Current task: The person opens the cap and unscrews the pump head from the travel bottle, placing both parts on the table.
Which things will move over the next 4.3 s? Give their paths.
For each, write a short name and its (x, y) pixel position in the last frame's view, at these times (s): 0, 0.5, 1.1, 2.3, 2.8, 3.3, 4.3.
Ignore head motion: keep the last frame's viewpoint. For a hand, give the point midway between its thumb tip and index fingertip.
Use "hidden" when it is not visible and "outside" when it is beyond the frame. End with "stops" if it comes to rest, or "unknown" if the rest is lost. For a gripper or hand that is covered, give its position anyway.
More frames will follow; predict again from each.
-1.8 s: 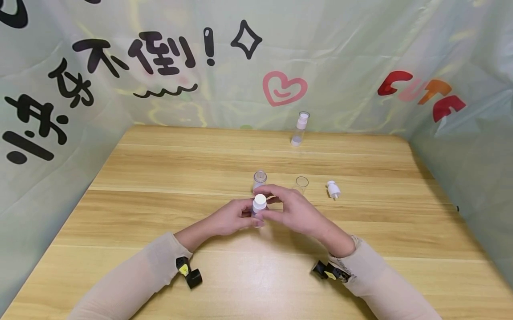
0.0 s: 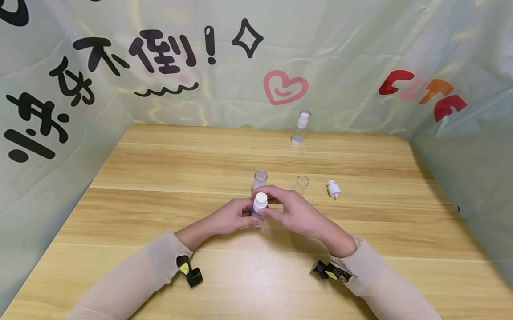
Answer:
white pump head: (261, 201) (260, 201) (264, 196) (280, 193) (292, 192) (308, 192) (331, 195)
right hand: (260, 204) (258, 205) (261, 201) (279, 197) (292, 195) (307, 193) (332, 197)

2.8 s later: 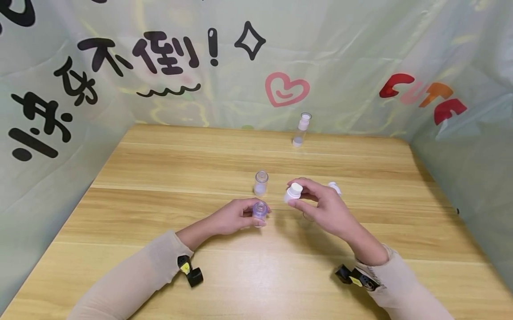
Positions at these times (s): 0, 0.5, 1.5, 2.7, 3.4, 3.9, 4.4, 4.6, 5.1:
white pump head: (293, 193) (309, 193) (331, 197) (344, 214) (344, 218) stops
right hand: (293, 195) (308, 194) (333, 198) (348, 213) stops

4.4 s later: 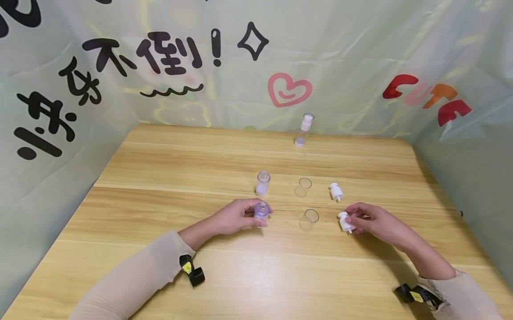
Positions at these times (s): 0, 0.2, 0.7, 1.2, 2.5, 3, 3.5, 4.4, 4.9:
right hand: (350, 218) (351, 217) (351, 216) (353, 214) (332, 153) (327, 133) (321, 118) (308, 115) (308, 122)

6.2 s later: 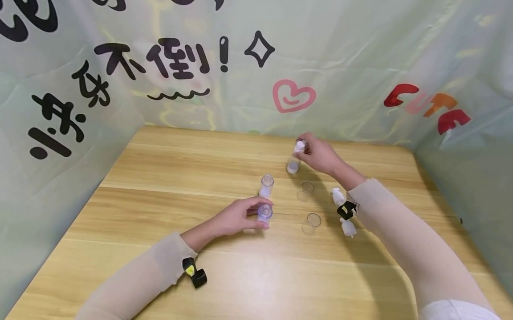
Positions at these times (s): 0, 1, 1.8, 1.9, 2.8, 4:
clear travel bottle: (293, 164) (286, 191) (286, 218) (286, 222) (285, 249) (272, 252)
clear plastic cap: (300, 147) (291, 175) (292, 203) (292, 208) (292, 236) (278, 242)
white pump head: (299, 148) (290, 178) (291, 206) (291, 209) (291, 238) (276, 243)
left hand: (275, 217) (264, 211) (276, 215) (278, 217) (283, 247) (286, 255)
right hand: (301, 147) (291, 178) (292, 207) (292, 211) (291, 242) (275, 246)

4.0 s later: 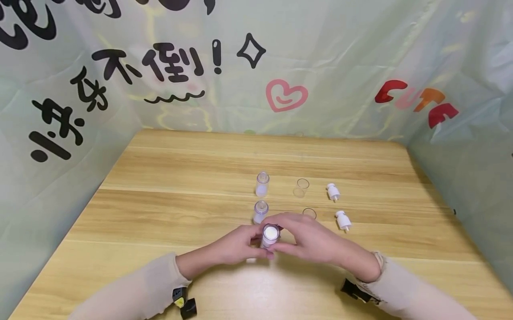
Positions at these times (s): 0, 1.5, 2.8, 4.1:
clear travel bottle: (267, 246) (259, 240) stops
clear plastic cap: (271, 235) (260, 225) (280, 209) (311, 231)
white pump head: (270, 236) (260, 228) stops
left hand: (281, 249) (270, 244) stops
right hand: (269, 239) (258, 230) (279, 211) (313, 234)

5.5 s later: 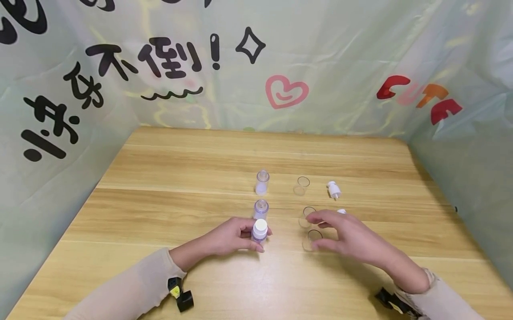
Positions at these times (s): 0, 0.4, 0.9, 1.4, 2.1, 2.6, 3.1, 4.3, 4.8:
right hand: (314, 234) (296, 226) (274, 224) (263, 227) (257, 234) (261, 230) (258, 233) stops

